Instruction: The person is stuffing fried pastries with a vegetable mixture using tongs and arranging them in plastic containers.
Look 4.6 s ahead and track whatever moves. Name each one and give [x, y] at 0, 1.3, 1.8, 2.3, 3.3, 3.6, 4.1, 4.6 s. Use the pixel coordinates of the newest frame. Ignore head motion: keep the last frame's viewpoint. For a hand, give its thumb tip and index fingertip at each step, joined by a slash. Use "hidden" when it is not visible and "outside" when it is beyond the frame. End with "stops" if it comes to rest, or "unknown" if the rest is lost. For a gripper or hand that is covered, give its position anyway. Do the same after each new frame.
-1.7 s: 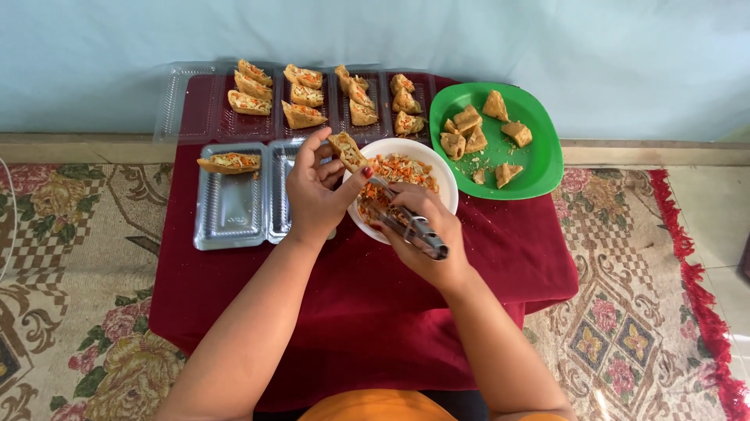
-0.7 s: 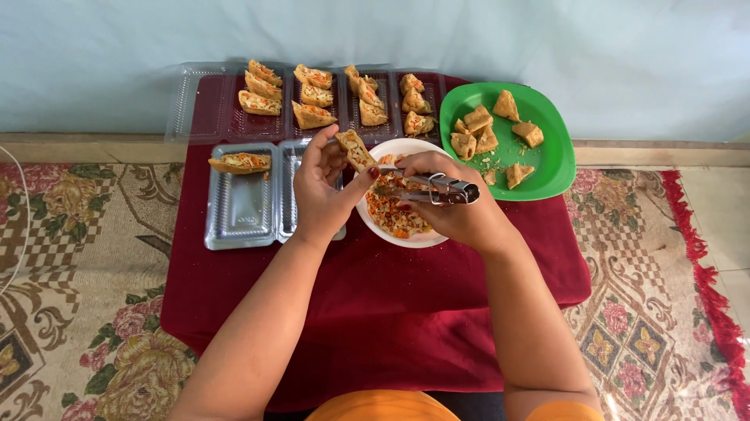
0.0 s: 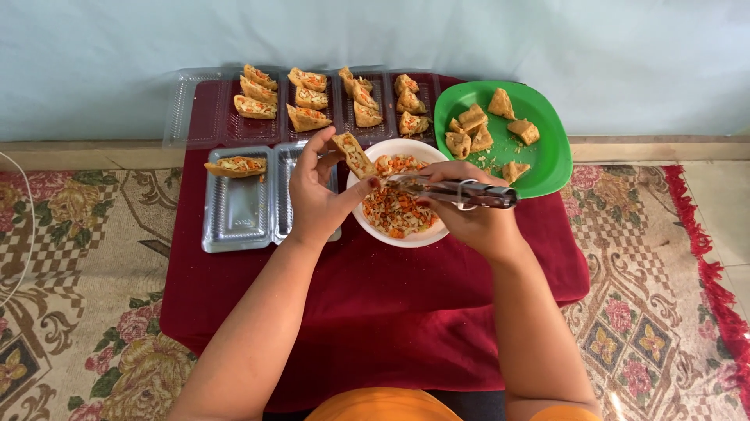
metal tongs: [452, 192] [475, 184] [500, 177] [490, 177] [481, 197] [476, 200] [504, 203] [465, 208]
stuffed fried pastry: [354, 157] [373, 172] [376, 173] [379, 177] [379, 177] [377, 177] [376, 174] [358, 162]
left hand: [381, 182]/[335, 130] [396, 197]/[358, 144] [395, 201]/[359, 147] [396, 206]/[366, 148] [395, 206]/[366, 149] [394, 205]/[364, 148] [397, 202]/[362, 143] [377, 183]/[341, 138]
right hand: [419, 194]/[432, 181] [425, 182]/[462, 166] [451, 174]/[489, 161] [446, 176]/[483, 162] [439, 200]/[478, 178] [433, 208]/[472, 184] [464, 207]/[502, 188] [430, 214]/[461, 189]

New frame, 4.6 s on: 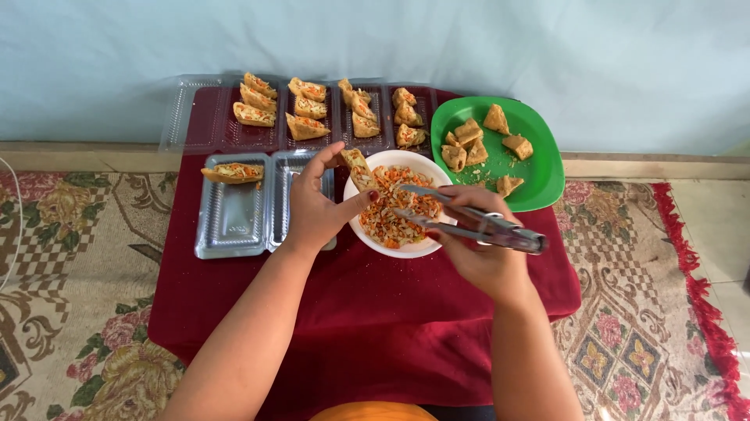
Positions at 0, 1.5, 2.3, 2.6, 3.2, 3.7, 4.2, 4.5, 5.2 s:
metal tongs: [464, 220] [475, 180] [486, 201] [493, 208] [456, 201] [450, 201] [461, 189] [459, 159] [522, 162]
stuffed fried pastry: [359, 171] [379, 189] [376, 187] [370, 182] [375, 183] [373, 189] [374, 188] [375, 183] [375, 178]
left hand: [377, 192]/[343, 146] [395, 217]/[366, 160] [393, 215]/[363, 159] [384, 207]/[358, 157] [385, 209]/[366, 159] [388, 211]/[376, 175] [385, 214]/[370, 165] [374, 214]/[364, 162] [381, 209]/[374, 162]
right hand: [429, 224]/[460, 201] [439, 179]/[474, 166] [447, 201]/[485, 187] [460, 209]/[504, 192] [429, 208]/[460, 187] [420, 212]/[449, 190] [435, 200]/[462, 175] [454, 170]/[461, 138] [528, 172]/[515, 143]

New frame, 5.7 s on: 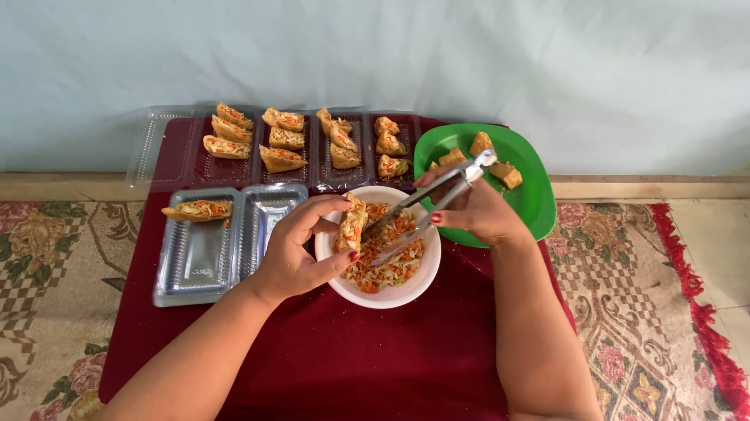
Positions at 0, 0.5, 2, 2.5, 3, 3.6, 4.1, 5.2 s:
metal tongs: [429, 205] [396, 202] stops
stuffed fried pastry: [350, 226] [354, 226] [355, 232] [356, 229] [359, 231] [358, 236] [358, 239] [355, 244]
left hand: [356, 257]/[349, 206] [361, 257]/[350, 205] [366, 270]/[337, 224] [367, 269]/[338, 221] [370, 267]/[340, 224] [369, 272]/[342, 227] [363, 276]/[339, 231] [345, 255]/[351, 221]
right hand: [430, 222]/[426, 183] [472, 233]/[503, 185] [355, 228]/[354, 203] [350, 245]/[352, 206] [350, 240]/[353, 207] [355, 222]/[355, 208] [363, 254]/[359, 214] [359, 244]/[359, 223]

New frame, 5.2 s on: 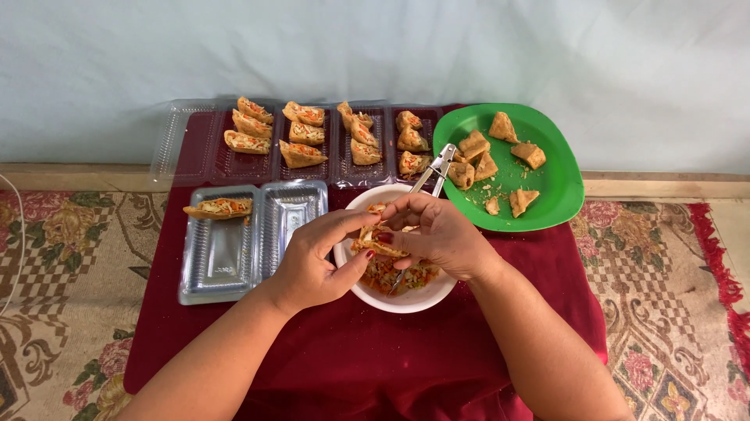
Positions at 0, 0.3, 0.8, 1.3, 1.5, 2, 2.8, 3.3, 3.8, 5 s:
metal tongs: [424, 193] [424, 193] [424, 193] [424, 193] [424, 193] [424, 193] [401, 205] [431, 216] [439, 240] [455, 212]
stuffed fried pastry: [380, 239] [382, 240] [380, 235] [384, 235] [385, 235] [378, 214] [367, 206] stops
left hand: [369, 250]/[376, 215] [370, 250]/[376, 218] [367, 245]/[366, 233] [368, 243]/[371, 236] [369, 245]/[372, 238] [362, 231]/[357, 205] [362, 224]/[352, 198] stops
right hand: [383, 238]/[383, 217] [386, 239]/[386, 220] [398, 219]/[390, 211] [394, 232]/[387, 214] [393, 232]/[388, 214] [435, 170]/[458, 151] [419, 172]/[418, 143] [461, 217]/[455, 177] [452, 281]/[441, 240] [460, 254]/[462, 208]

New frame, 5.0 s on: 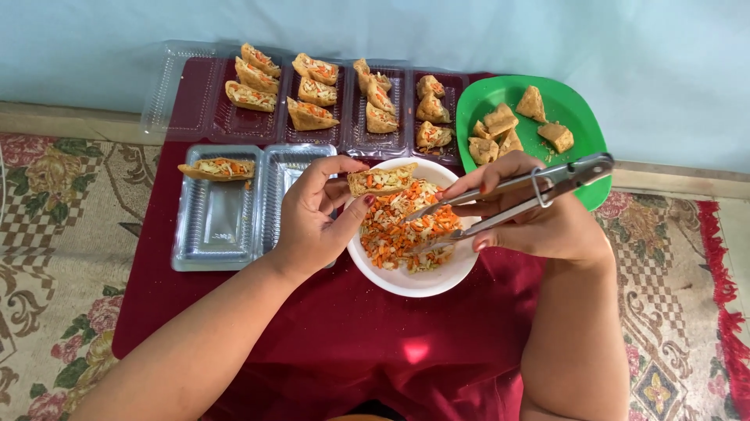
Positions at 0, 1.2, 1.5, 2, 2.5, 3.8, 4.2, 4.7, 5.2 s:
metal tongs: [506, 201] [570, 162] [565, 163] [564, 162] [549, 174] [541, 171] [543, 172] [561, 170] [539, 195]
stuffed fried pastry: [381, 180] [395, 191] [393, 191] [390, 189] [388, 188] [382, 191] [380, 192] [385, 192] [383, 185]
left hand: [369, 199]/[360, 169] [376, 212]/[378, 187] [374, 213]/[377, 188] [375, 210]/[372, 181] [374, 211]/[373, 183] [372, 209]/[382, 179] [376, 202]/[381, 172] [379, 206]/[383, 178] [378, 203]/[375, 175]
right hand: [480, 243]/[488, 193] [524, 193]/[568, 144] [515, 197]/[563, 145] [513, 196]/[560, 145] [503, 216]/[544, 155] [505, 203]/[545, 153] [510, 192]/[550, 154] [529, 190]/[568, 151] [493, 212]/[532, 173]

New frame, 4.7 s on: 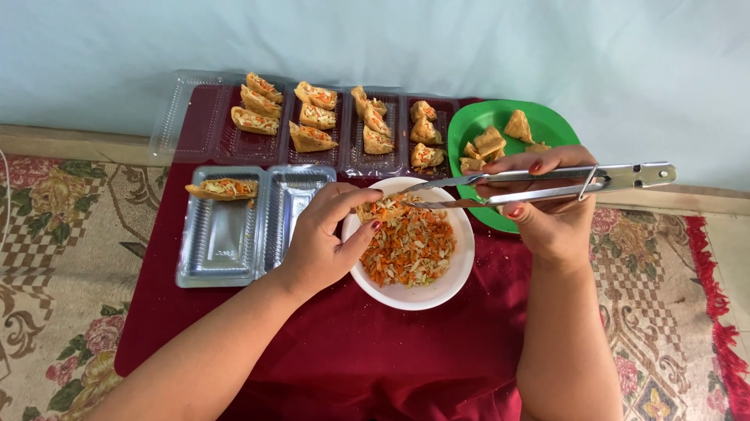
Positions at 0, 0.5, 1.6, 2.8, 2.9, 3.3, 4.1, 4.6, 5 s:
metal tongs: [533, 187] [516, 207] [535, 174] [525, 194] [530, 194] [527, 196] [501, 206] [513, 207] [549, 198]
right hand: [513, 205]/[548, 170] [481, 226]/[515, 190] [520, 196]/[550, 153] [496, 216]/[527, 184] [496, 215]/[527, 184] [499, 218]/[532, 184] [471, 227]/[502, 194] [483, 226]/[513, 194] [516, 217]/[554, 184]

